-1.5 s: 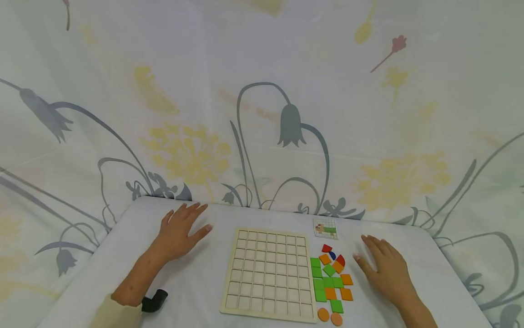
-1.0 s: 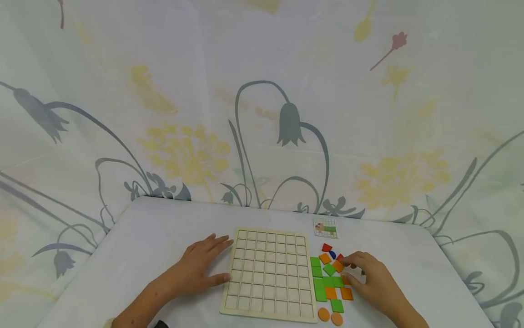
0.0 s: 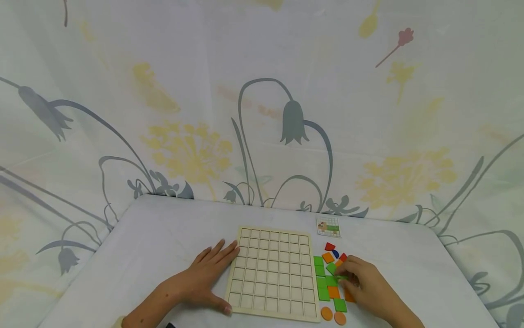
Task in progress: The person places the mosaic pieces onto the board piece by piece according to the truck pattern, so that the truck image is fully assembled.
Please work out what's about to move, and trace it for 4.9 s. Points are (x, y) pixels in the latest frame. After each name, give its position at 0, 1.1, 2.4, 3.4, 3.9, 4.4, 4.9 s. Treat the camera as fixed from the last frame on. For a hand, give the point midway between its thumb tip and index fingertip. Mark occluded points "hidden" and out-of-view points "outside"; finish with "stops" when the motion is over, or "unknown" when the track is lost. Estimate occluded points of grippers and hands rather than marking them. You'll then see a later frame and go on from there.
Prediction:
green square tile: (341, 278) (308, 282) stops
green square tile: (331, 281) hidden (328, 275) (307, 270) stops
green square tile: (319, 271) (319, 271) (319, 271) (320, 271) (321, 271) (315, 268) (297, 276)
right hand: (336, 277) (309, 277) (326, 269) (313, 263) (322, 271) (318, 264) (298, 273)

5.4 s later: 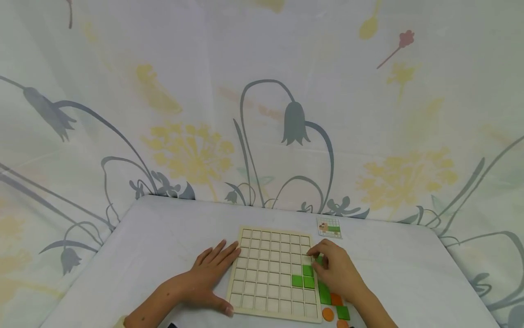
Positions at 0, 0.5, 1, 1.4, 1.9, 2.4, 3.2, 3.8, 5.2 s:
green square tile: (319, 261) (321, 262) (299, 264) (297, 268) stops
green square tile: hidden hidden hidden hidden (334, 273) (334, 270) (294, 271) (286, 279) (286, 279)
green square tile: (323, 287) (323, 287) (323, 287) (323, 287) (323, 287) (323, 287) hidden hidden (308, 269)
right hand: (310, 260) (320, 259) (301, 261) (299, 264) (328, 259) (333, 269) (296, 267) (287, 274) (310, 266)

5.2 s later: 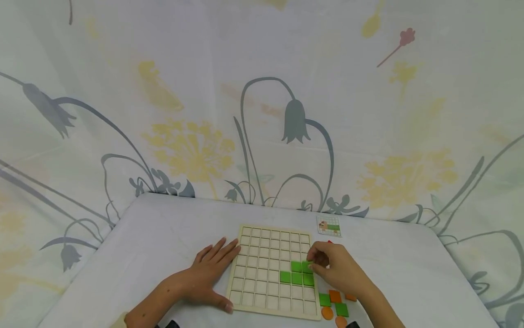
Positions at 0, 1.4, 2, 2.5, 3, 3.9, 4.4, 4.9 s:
green square tile: (307, 267) (285, 265) stops
green square tile: (324, 300) (324, 300) (324, 297) (309, 280) (274, 271) stops
right hand: (310, 264) (315, 284) (323, 299) (307, 278) (275, 267) (289, 275) (287, 278) (345, 301)

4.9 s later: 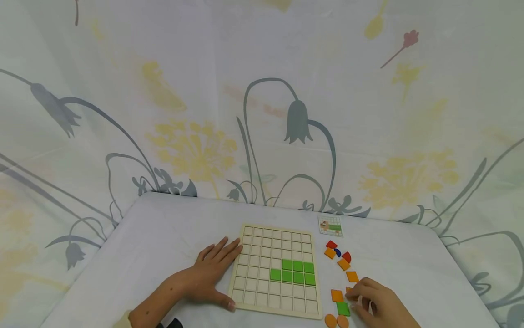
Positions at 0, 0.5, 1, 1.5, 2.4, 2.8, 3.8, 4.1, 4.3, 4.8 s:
green square tile: (343, 309) (343, 308) (328, 290) (291, 269) (276, 263) stops
orange square tile: (330, 253) (330, 253) (330, 253) (330, 253) (330, 253) (330, 253) (328, 251) (327, 253) (326, 253) (298, 253)
right hand: (347, 301) (345, 307) (330, 286) (292, 262) (279, 259) (289, 255) (329, 250) (328, 251) (327, 252) (300, 250)

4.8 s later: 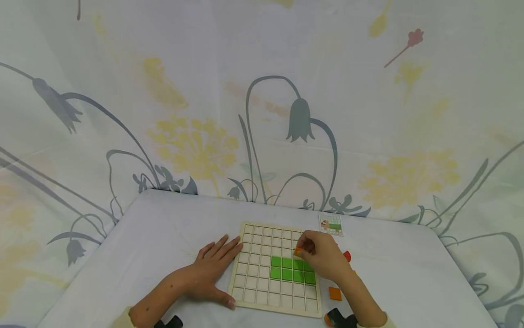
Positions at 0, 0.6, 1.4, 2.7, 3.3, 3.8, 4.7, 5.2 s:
orange square tile: (299, 251) (266, 262) (264, 272) stops
orange square tile: (344, 263) (344, 263) (344, 263) (340, 261) (306, 259) (270, 263) (242, 263) (252, 265)
right hand: (300, 249) (269, 260) (283, 256) (341, 261) (306, 258) (270, 261) (245, 260) (255, 262)

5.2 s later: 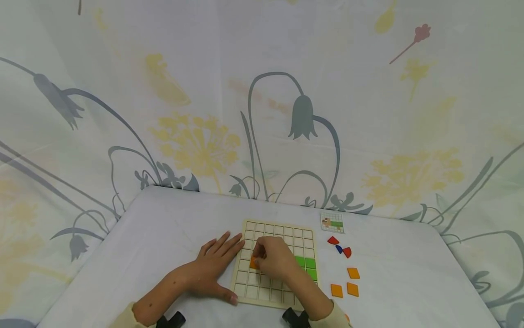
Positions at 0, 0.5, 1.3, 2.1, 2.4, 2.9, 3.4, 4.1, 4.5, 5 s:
orange square tile: (337, 291) (337, 291) (336, 288) (295, 270) (267, 262) (245, 257) (243, 264) stops
right hand: (257, 259) (266, 260) (335, 288) (294, 269) (265, 260) (247, 253) (247, 261) (313, 275) (347, 287) (345, 284)

